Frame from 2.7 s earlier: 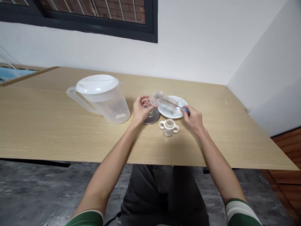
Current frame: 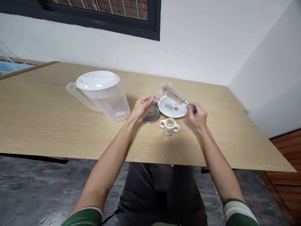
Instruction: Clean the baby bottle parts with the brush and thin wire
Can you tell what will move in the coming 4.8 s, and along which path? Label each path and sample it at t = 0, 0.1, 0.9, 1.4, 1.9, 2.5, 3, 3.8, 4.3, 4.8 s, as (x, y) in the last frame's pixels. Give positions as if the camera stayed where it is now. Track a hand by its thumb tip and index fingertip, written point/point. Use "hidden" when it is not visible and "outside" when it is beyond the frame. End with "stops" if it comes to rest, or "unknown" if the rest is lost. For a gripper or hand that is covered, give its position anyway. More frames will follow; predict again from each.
bottle brush with blue handle: (178, 97) (177, 98) (177, 100) (180, 97) (175, 99) (178, 97) (177, 98) (175, 100) stops
clear bottle nipple: (155, 99) (156, 100) (156, 100) (149, 98) (155, 100) stops
left hand: (155, 99)/(155, 100) (155, 100)/(156, 100) (155, 100)/(153, 99) (147, 96)/(150, 97) (153, 101)/(153, 98) stops

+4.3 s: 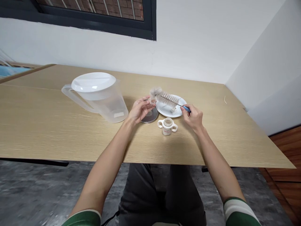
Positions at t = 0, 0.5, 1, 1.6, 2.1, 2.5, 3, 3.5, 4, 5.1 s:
bottle brush with blue handle: (170, 100) (171, 100) (174, 99) (173, 98) (173, 98) (169, 101) (169, 101) (176, 99) (175, 98) (180, 94)
left hand: (151, 102)/(150, 97) (150, 101)/(149, 97) (144, 101)/(149, 97) (144, 100)/(149, 97) (150, 100)/(150, 101) (152, 102)/(151, 101) (150, 101)/(149, 96) (150, 102)/(149, 96) (149, 101)/(150, 97) (147, 100)/(149, 99)
right hand: (182, 108)/(183, 108) (183, 107)/(184, 108) (185, 106)/(186, 107) (185, 107)/(186, 107) (184, 107)/(185, 106) (182, 109)/(182, 108) (183, 108)/(183, 108) (186, 106)/(187, 106) (186, 106)/(187, 106) (190, 104)/(191, 104)

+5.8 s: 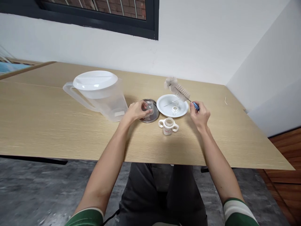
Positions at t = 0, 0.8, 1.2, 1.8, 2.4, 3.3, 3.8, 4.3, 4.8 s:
bottle brush with blue handle: (182, 94) (194, 89) (196, 88) (193, 87) (193, 89) (169, 101) (171, 100) stops
clear bottle nipple: (146, 111) (147, 117) stops
white bottle collar ring: (174, 110) (174, 110) (174, 110) (173, 108) (166, 105) (151, 94) (152, 95) (154, 99) (153, 99)
left hand: (150, 110)/(147, 107) (149, 99)/(149, 97) (169, 107)/(169, 105) (171, 112)/(171, 107) (163, 108)/(164, 103) (151, 97)/(149, 93) (151, 99)/(148, 93) (154, 103)/(152, 95) (155, 103)/(151, 96)
right hand: (192, 104)/(192, 104) (200, 100)/(199, 102) (201, 100)/(200, 101) (199, 99)/(197, 100) (198, 100)/(197, 101) (180, 110)/(178, 107) (182, 109)/(180, 106) stops

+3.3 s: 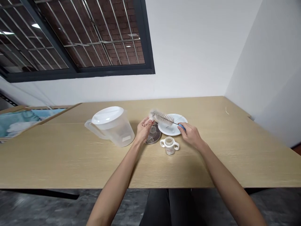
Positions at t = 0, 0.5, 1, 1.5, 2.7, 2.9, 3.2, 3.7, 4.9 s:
bottle brush with blue handle: (168, 121) (170, 120) (173, 117) (172, 119) (172, 114) (171, 116) (173, 119) stops
left hand: (152, 120)/(150, 116) (152, 122)/(150, 116) (155, 124)/(153, 117) (156, 125)/(153, 118) (153, 122)/(153, 119) (153, 123)/(153, 120) (151, 122)/(150, 118) stops
right hand: (180, 127)/(178, 125) (181, 126)/(180, 124) (183, 125)/(182, 122) (182, 126)/(181, 124) (184, 124)/(182, 121) stops

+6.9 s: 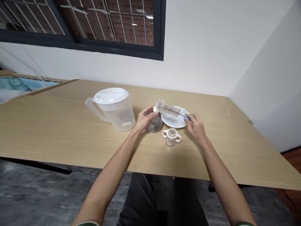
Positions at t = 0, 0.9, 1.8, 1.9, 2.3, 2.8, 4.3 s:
left hand: (157, 113)/(155, 106) (159, 115)/(155, 108) (153, 107)/(156, 109) (153, 107)/(156, 109) (155, 110)/(154, 108) (157, 113)/(153, 105) (158, 114)/(153, 106)

